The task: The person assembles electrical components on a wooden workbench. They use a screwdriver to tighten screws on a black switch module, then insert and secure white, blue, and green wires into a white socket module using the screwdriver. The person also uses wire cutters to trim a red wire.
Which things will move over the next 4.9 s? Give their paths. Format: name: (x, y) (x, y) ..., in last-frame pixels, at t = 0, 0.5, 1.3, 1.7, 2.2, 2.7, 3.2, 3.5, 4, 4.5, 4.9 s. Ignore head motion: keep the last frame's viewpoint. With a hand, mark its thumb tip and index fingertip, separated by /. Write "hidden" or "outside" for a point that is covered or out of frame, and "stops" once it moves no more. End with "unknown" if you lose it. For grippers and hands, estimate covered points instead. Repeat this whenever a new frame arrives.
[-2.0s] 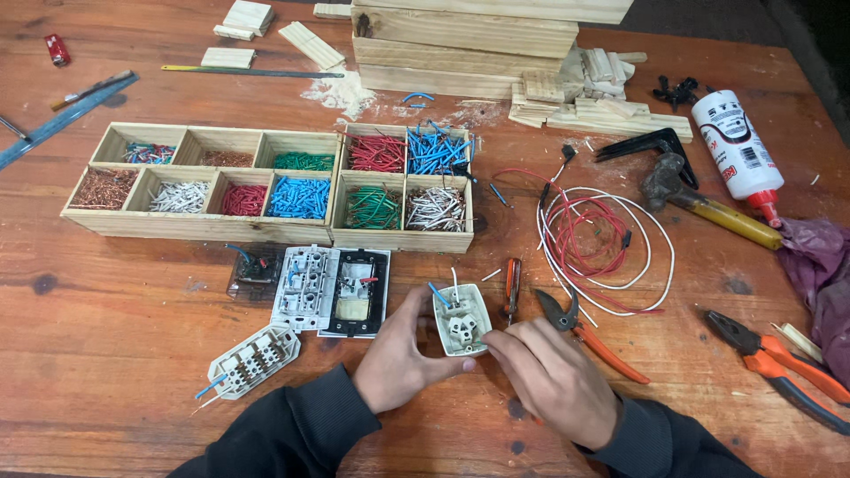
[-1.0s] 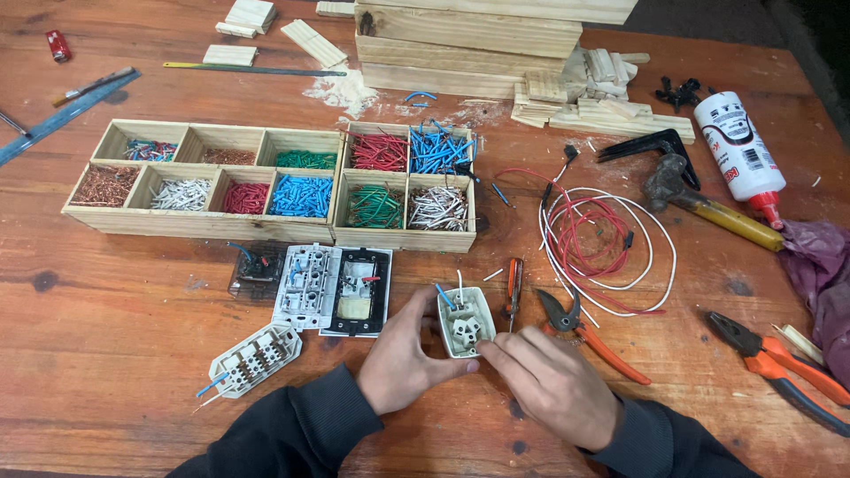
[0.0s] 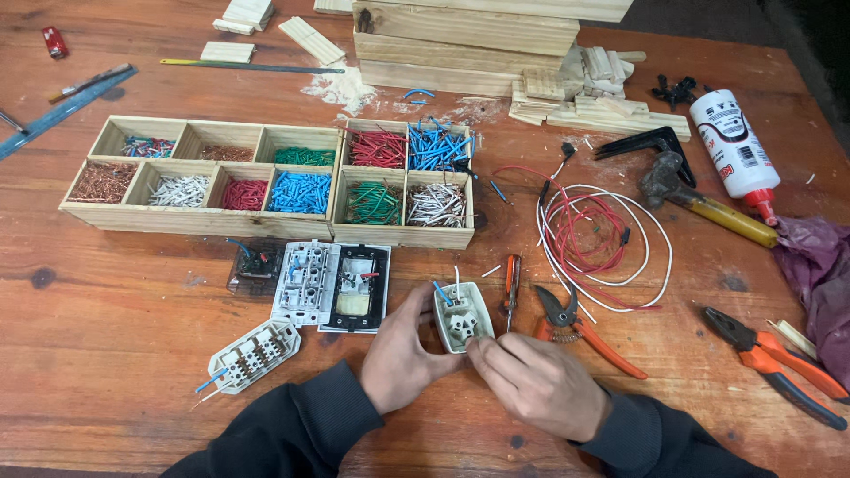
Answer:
small orange and black screwdriver: (511, 288) (511, 288) (519, 317) (515, 309) (488, 315) (484, 314) (476, 317) (476, 318) (480, 315) stops
left hand: (472, 358)/(444, 288) (464, 358)/(445, 283) stops
right hand: (481, 357)/(473, 340) (484, 368)/(462, 343) (541, 322)/(524, 302) (554, 308)/(531, 296) (505, 315)/(492, 309) (502, 318)/(488, 307) (461, 321)/(497, 309) (478, 331)/(499, 319) (475, 320)/(513, 308) (474, 329)/(514, 309) (477, 322)/(514, 305)

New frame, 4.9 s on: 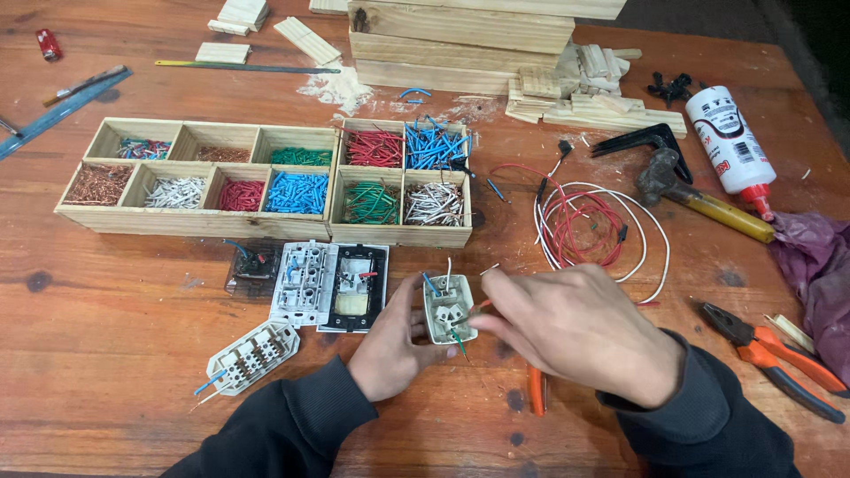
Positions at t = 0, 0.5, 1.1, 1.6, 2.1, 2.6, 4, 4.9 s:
small orange and black screwdriver: (479, 308) (479, 310) (479, 314) (481, 313) (483, 313) (477, 310) (478, 320) (543, 319)
right hand: (476, 321)/(513, 304) (477, 320)/(513, 299) (471, 326)/(513, 304) (475, 314)/(519, 301) (470, 319)/(516, 302) (482, 323)/(500, 290) (483, 334)/(498, 324) (565, 335)/(569, 311)

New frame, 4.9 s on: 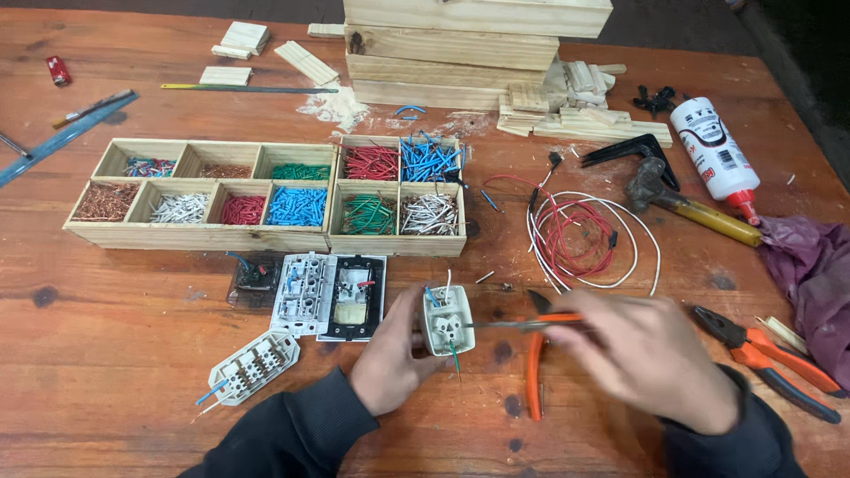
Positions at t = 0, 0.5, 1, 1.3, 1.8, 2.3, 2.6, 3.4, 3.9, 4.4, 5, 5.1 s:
small orange and black screwdriver: (531, 321) (502, 332) (493, 339) stops
orange-handled cutting shears: (546, 337) (546, 337) (546, 337) (546, 337) (546, 337) (546, 337) (546, 337) (546, 337) (546, 337) (554, 342) (585, 379) (581, 387)
coiled red wire: (574, 238) (574, 238) (574, 238) (574, 238) (574, 238) (579, 254) (570, 259) (565, 272) stops
left hand: (451, 360)/(433, 287) (444, 363)/(427, 291) (410, 365)/(408, 298) (426, 393)/(433, 380) (532, 409)/(542, 398) (528, 389)/(539, 369) (527, 375)/(540, 359) (496, 377)/(525, 396) (511, 384)/(518, 396) (498, 373)/(491, 405) (499, 367)/(494, 396) (497, 367)/(490, 396)
right hand: (554, 337)/(558, 314) (503, 352)/(514, 330) (502, 374)/(511, 341) (525, 398)/(526, 373) (596, 302)/(601, 285) (546, 335)/(527, 341) (525, 342)/(499, 349) (527, 346)/(540, 356) (526, 351)/(533, 360) (520, 414)/(587, 333) (615, 436)/(581, 370) (599, 442)/(567, 388)

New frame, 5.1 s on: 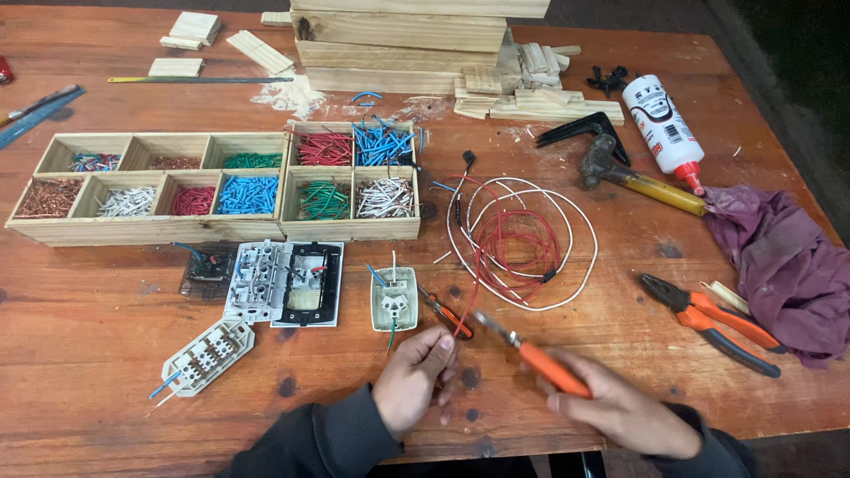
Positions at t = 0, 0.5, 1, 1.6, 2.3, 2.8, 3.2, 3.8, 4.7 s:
orange-handled cutting shears: (531, 352) (507, 357) (499, 353) (503, 357) (500, 367) (504, 370) (501, 373) (511, 373) (527, 360)
left hand: (454, 339)/(447, 367) (455, 338)/(443, 370) (453, 337)/(444, 362) (453, 335)/(449, 363) (455, 340)/(468, 359) (460, 339)/(474, 361) (464, 345)/(473, 369) (466, 349)/(475, 371) (465, 360)/(477, 379)
right hand: (547, 402)/(521, 354) (523, 401)/(506, 371) (502, 386)/(512, 376) (496, 387)/(515, 389) (492, 392)/(496, 391) (513, 428)/(487, 383) (513, 422)/(491, 393) (519, 427)/(526, 409) (536, 417)/(529, 401)

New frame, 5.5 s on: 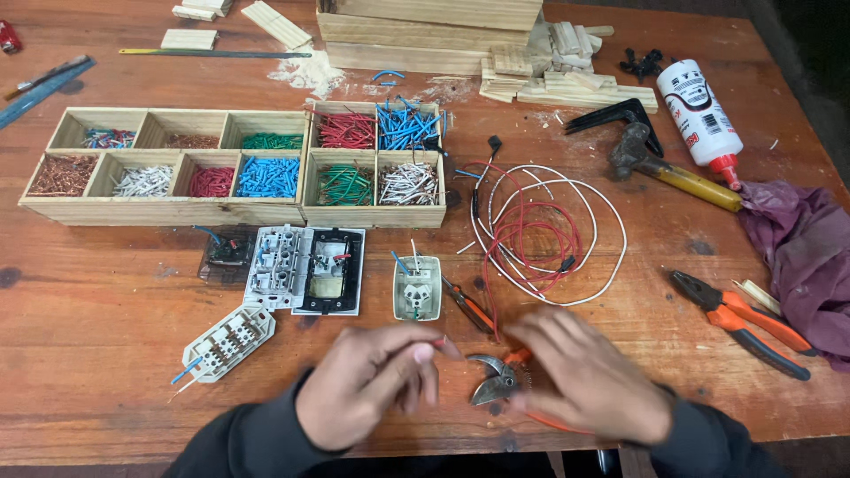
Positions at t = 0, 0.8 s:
coiled red wire: (534, 242) (552, 200)
coiled white wire: (551, 235) (573, 203)
short red wire piece: (437, 344) (412, 273)
left hand: (429, 348)/(454, 358) (402, 277)/(430, 283)
right hand: (509, 407)/(506, 330) (522, 254)/(514, 242)

